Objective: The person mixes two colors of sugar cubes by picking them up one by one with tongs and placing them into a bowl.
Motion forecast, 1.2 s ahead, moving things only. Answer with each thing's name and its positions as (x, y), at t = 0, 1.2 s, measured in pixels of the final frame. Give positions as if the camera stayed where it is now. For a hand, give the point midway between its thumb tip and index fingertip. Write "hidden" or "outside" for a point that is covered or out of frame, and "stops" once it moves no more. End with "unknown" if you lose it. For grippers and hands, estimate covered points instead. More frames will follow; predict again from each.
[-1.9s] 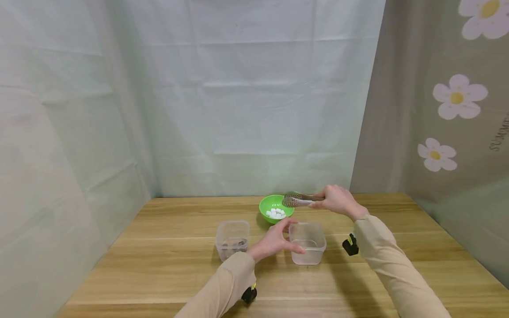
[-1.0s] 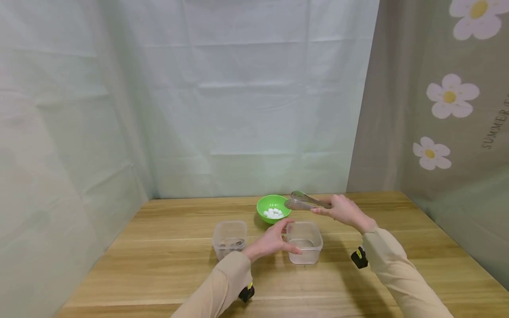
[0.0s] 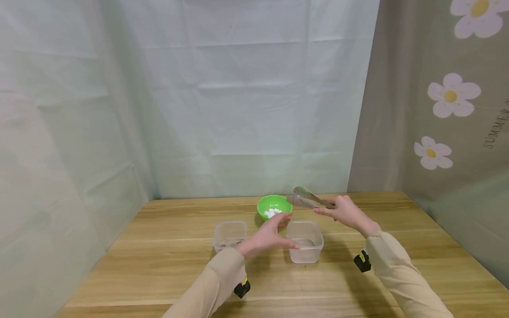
metal tongs: (309, 200) (290, 205)
left hand: (287, 229) (226, 209)
right hand: (307, 208) (290, 215)

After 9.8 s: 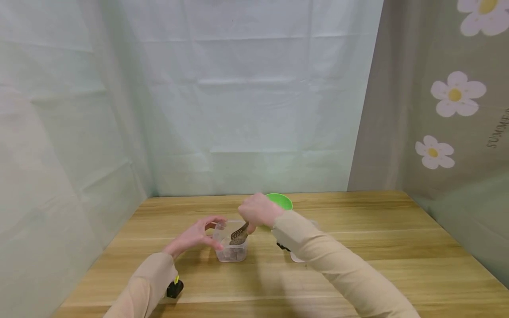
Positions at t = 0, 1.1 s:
metal tongs: (243, 231) (251, 220)
right hand: (244, 228) (255, 224)

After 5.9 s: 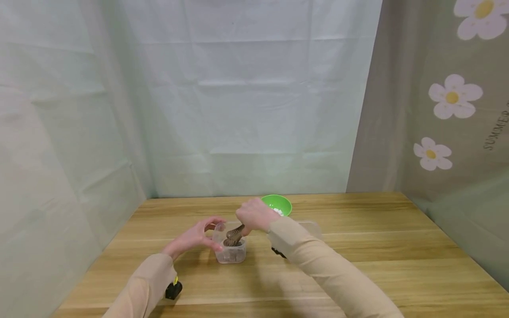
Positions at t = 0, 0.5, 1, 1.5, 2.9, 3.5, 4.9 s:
metal tongs: (237, 232) (237, 232) (243, 224) (247, 220) (287, 200) (283, 199) (244, 228)
brown sugar cube: hidden hidden (225, 235) (225, 230) (270, 206) (270, 211) (270, 211)
right hand: (238, 230) (239, 230) (245, 229) (246, 224) (290, 208) (282, 207) (246, 231)

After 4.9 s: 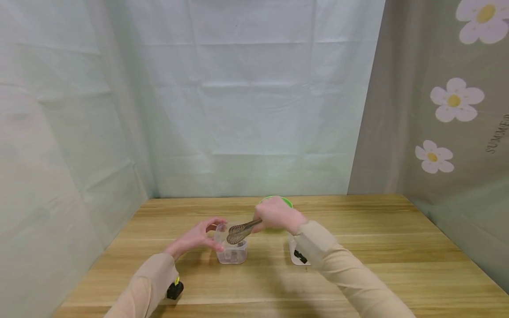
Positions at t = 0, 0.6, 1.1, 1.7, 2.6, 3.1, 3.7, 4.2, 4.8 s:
metal tongs: (245, 229) (242, 233) (240, 236) (242, 231) (263, 212) (284, 203) (289, 203) (286, 204) (266, 210)
brown sugar cube: hidden hidden hidden (231, 244) (244, 221) (266, 209) (273, 209) (273, 216) (273, 216)
right hand: (247, 232) (245, 237) (241, 237) (245, 234) (263, 217) (282, 206) (289, 208) (285, 208) (269, 217)

